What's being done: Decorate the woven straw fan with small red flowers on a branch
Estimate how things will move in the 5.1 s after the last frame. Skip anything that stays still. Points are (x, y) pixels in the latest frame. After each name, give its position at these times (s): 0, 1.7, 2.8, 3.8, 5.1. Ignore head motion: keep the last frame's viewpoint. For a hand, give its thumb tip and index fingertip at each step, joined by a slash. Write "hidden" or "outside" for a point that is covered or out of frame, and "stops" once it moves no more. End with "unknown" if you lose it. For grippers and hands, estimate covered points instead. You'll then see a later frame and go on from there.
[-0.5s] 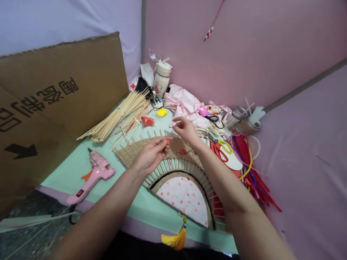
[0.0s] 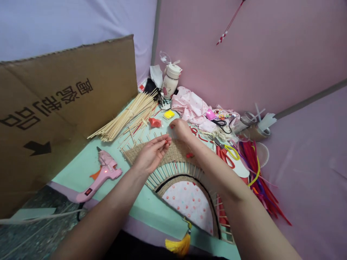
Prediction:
red clay petal: (167, 145) hidden (184, 179) (198, 155) (193, 154)
left hand: (166, 142)/(167, 136) (177, 144)/(205, 152) (173, 148)/(197, 152) (190, 154)/(193, 150) (191, 154)/(193, 156)

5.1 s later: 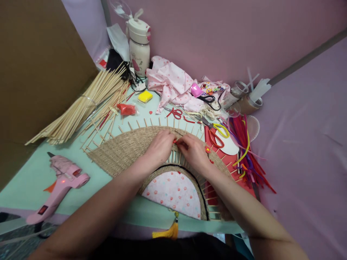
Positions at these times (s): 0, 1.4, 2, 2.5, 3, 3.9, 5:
left hand: (173, 142)/(177, 143) (167, 141)/(172, 135) (165, 141)/(170, 138) (165, 150)/(171, 149) (164, 150)/(172, 145) (166, 149)/(173, 144) (159, 147)/(163, 140)
right hand: (181, 144)/(177, 146) (184, 158)/(178, 143) (185, 157)/(179, 143) (184, 158)/(179, 145) (186, 157)/(181, 144) (186, 153)/(180, 141) (176, 132)/(170, 126)

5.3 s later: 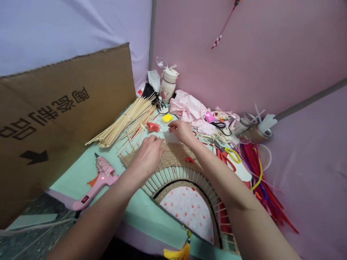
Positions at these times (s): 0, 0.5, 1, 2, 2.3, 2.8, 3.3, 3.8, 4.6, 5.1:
small bag of red clay: (154, 127) (158, 127) (170, 129) (178, 138) (178, 138) (174, 135) (157, 130) stops
left hand: (163, 145)/(164, 140) (157, 129)/(157, 126) (170, 132)/(171, 127) (175, 138)/(181, 135) (178, 138)/(182, 135) (169, 135)/(174, 135) (177, 133)/(179, 134) (177, 140)/(176, 134) (182, 144)/(197, 143) (171, 144)/(195, 145)
right hand: (171, 127)/(169, 127) (168, 124)/(164, 124) (182, 129)/(186, 124) (185, 137)/(182, 135) (183, 138)/(182, 138) (186, 136)/(189, 139) (182, 135)/(179, 135) (178, 140)/(176, 138) (174, 182)/(184, 146) (175, 218)/(177, 157)

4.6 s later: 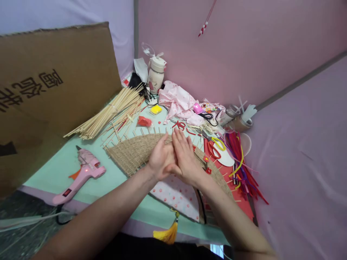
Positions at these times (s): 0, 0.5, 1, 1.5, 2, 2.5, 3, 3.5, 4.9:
red clay petal: hidden hidden hidden hidden hidden (166, 159) (174, 159) (187, 152) (178, 152)
left hand: (169, 133)/(184, 132) (158, 134)/(182, 134) (160, 134)/(183, 136) (159, 133)/(182, 135) (155, 135)/(181, 138) (158, 135)/(183, 137) (161, 135)/(184, 135) (151, 129)/(172, 130) (150, 129)/(163, 131)
right hand: (161, 170)/(170, 135) (161, 201)/(164, 146) (166, 198)/(170, 148) (162, 207)/(166, 152) (155, 214)/(155, 158) (180, 167)/(174, 153) (175, 161)/(171, 156) (187, 153)/(184, 150) (183, 159)/(179, 152)

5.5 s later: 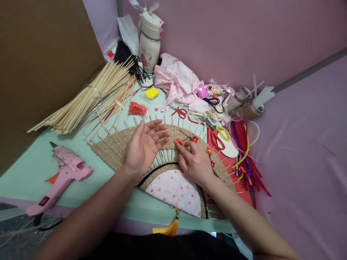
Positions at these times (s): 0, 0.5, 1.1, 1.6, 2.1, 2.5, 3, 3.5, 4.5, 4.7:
small bag of red clay: (138, 109) (138, 109) (138, 109) (145, 110) (157, 113) (156, 113) (141, 108) (140, 109) stops
left hand: (143, 120)/(160, 122) (143, 119)/(160, 122) (145, 124)/(144, 121) (139, 108)/(143, 110) (155, 112)/(158, 112) (156, 113)/(159, 113) (139, 109)/(142, 110) (146, 109)/(147, 103) (182, 131)/(198, 128) (160, 120)/(191, 125)
right hand: (181, 154)/(176, 143) (185, 153)/(179, 142) (158, 109)/(156, 110) (154, 108)/(150, 109) (160, 113)/(159, 111) (160, 115)/(161, 116) (166, 106)/(165, 108) (157, 108)/(155, 108) (167, 156)/(180, 117) (163, 185)/(175, 133)

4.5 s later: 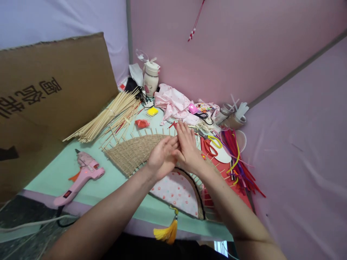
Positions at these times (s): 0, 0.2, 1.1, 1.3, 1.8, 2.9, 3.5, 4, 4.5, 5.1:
left hand: (174, 135)/(186, 133) (158, 127)/(181, 131) (156, 133)/(180, 135) (173, 142)/(179, 145) (172, 143)/(182, 140) (148, 136)/(172, 138) (152, 132)/(165, 134) (152, 134)/(163, 137) (172, 153)/(179, 154) (170, 152)/(175, 151)
right hand: (164, 154)/(172, 125) (161, 177)/(169, 136) (174, 152)/(171, 150) (177, 152)/(180, 152) (171, 166)/(176, 136) (149, 201)/(150, 155) (182, 152)/(183, 143) (180, 152)/(179, 148) (179, 151)/(176, 151) (180, 151)/(177, 151)

